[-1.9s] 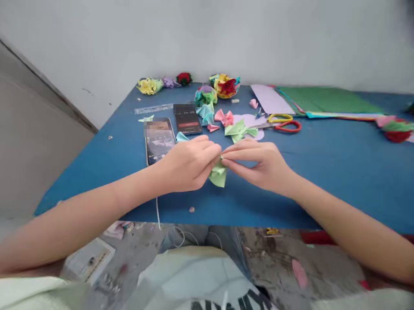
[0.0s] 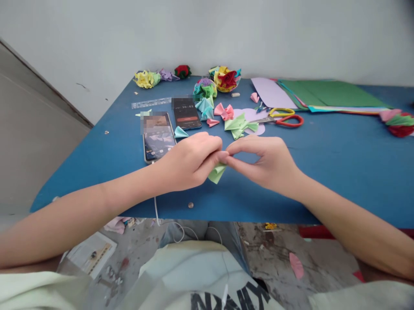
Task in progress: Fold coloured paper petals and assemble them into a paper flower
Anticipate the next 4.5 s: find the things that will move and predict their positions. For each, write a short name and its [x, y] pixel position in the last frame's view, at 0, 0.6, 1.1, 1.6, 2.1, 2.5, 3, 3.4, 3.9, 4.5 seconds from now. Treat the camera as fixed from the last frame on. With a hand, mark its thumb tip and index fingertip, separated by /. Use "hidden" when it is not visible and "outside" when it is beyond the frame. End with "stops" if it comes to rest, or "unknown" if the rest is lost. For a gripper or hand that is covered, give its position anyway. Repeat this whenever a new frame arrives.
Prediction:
light green folded paper flower: [217, 172] [217, 167] [218, 155] [220, 144] [216, 160] [218, 153] [224, 144] [223, 145] [218, 161] [220, 159]
left hand: [222, 155]/[217, 161] [220, 161]/[217, 162] [221, 161]/[213, 164] [217, 160]/[216, 163] [223, 128]/[231, 131] [226, 140]/[240, 137] [228, 146]/[235, 133] [223, 143]/[224, 122] [219, 154]/[217, 158] [218, 152]/[215, 158]
right hand: [225, 158]/[225, 161] [224, 158]/[223, 160] [225, 155]/[225, 160] [229, 154]/[224, 160] [230, 158]/[226, 154] [233, 146]/[221, 131] [236, 143]/[229, 136] [230, 146]/[226, 141] [224, 157]/[221, 156] [225, 150]/[222, 152]

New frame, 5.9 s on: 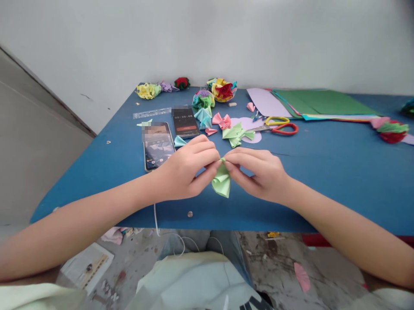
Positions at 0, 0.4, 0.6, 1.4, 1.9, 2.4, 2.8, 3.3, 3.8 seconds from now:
light green folded paper flower: [221, 179] [222, 179] [220, 180] [218, 183] [217, 177] [222, 157] [225, 156] [220, 168] [219, 164]
left hand: [218, 166]/[214, 173] [218, 168]/[212, 174] [216, 168]/[213, 173] [218, 170]/[213, 174] [219, 170]/[212, 173] [221, 174]/[214, 172] [220, 172]/[213, 174] [214, 136]/[219, 143] [226, 152]/[232, 157]
right hand: [229, 169]/[223, 169] [228, 170]/[223, 169] [228, 172]/[222, 171] [226, 171]/[222, 170] [224, 168]/[223, 172] [228, 164]/[225, 171] [229, 161]/[230, 171] [229, 164]/[226, 160] [230, 158]/[222, 149]

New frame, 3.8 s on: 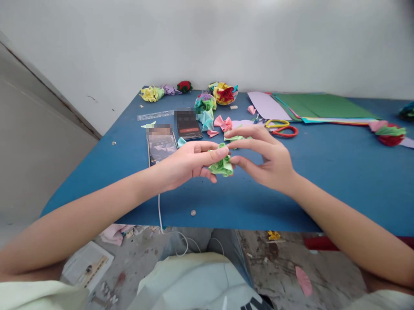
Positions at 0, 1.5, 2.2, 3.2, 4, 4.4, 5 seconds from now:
light green folded paper flower: [221, 164] [226, 173] [227, 176] [224, 174] [221, 181] [220, 174] [217, 165]
left hand: [228, 152]/[234, 157] [226, 164]/[216, 173] [222, 166]/[224, 170] [223, 162]/[216, 170] [223, 170]/[218, 172] [223, 174]/[214, 174] [220, 175]/[218, 179]
right hand: [232, 158]/[225, 149] [233, 161]/[232, 166] [232, 162]/[230, 166] [233, 166]/[224, 166] [225, 170]/[227, 173] [226, 170]/[225, 174] [227, 174]/[233, 177]

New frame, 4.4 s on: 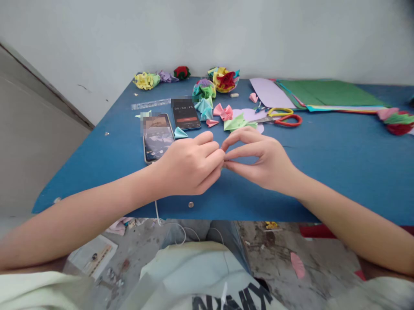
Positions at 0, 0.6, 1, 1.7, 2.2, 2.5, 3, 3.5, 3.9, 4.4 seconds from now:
light green folded paper flower: [218, 165] [216, 155] [214, 148] [220, 153] [223, 165] [226, 167] [224, 160] [224, 164] [223, 168] [219, 173]
left hand: [222, 165]/[212, 165] [219, 166]/[217, 170] [212, 133]/[203, 147] [223, 153]/[223, 146] [218, 154]/[217, 162] [219, 156]/[217, 165] [216, 153]/[216, 157] [219, 153]/[215, 159] [221, 156]/[214, 162] [221, 157]/[212, 162]
right hand: [225, 161]/[224, 165] [226, 165]/[233, 169] [227, 161]/[221, 141] [231, 152]/[225, 148] [226, 157]/[229, 154] [230, 155]/[231, 154] [228, 151]/[227, 152] [229, 157]/[220, 154] [228, 158]/[221, 159] [225, 161]/[224, 163]

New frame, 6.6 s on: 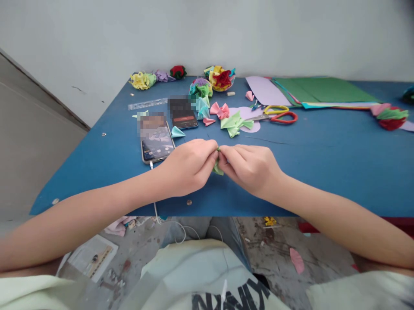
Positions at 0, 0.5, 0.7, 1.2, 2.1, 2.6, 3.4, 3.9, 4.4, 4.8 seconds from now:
light green folded paper flower: [218, 164] [219, 167] [219, 166] [218, 166] [217, 167] [219, 167] [219, 162] [217, 165] [223, 148] [219, 146]
left hand: [217, 155]/[211, 165] [216, 151]/[208, 162] [216, 151]/[213, 158] [218, 154]/[211, 158] [216, 155]/[210, 161] [219, 157]/[211, 168] [216, 158]/[210, 158] [216, 159]/[211, 163] [215, 124]/[224, 139] [222, 135]/[230, 140]
right hand: [222, 155]/[227, 162] [223, 157]/[224, 159] [224, 155]/[222, 155] [223, 155]/[217, 156] [224, 156]/[221, 161] [224, 157]/[224, 161] [226, 154]/[222, 158] [221, 157]/[222, 161] [229, 140]/[223, 139] [230, 139]/[218, 130]

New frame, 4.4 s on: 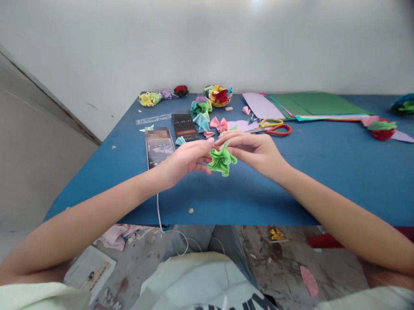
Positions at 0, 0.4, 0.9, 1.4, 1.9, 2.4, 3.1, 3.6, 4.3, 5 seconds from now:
light green folded paper flower: [222, 159] [218, 157] [218, 153] [218, 161] [218, 166] [218, 170] [217, 172] [215, 170] [215, 172] [217, 177]
left hand: [214, 139]/[222, 151] [220, 148]/[228, 151] [216, 146]/[212, 127] [216, 159]/[215, 159] [216, 162]/[213, 165] [217, 167]/[215, 169] [217, 164]/[215, 167] [216, 161]/[216, 167] [216, 161]/[215, 169] [218, 161]/[213, 171]
right hand: [227, 152]/[222, 151] [227, 151]/[217, 143] [225, 152]/[221, 150] [222, 156]/[220, 154] [222, 156]/[220, 154] [223, 158]/[222, 159] [223, 161]/[222, 163] [223, 163]/[220, 162] [223, 165]/[219, 165] [223, 165]/[222, 167]

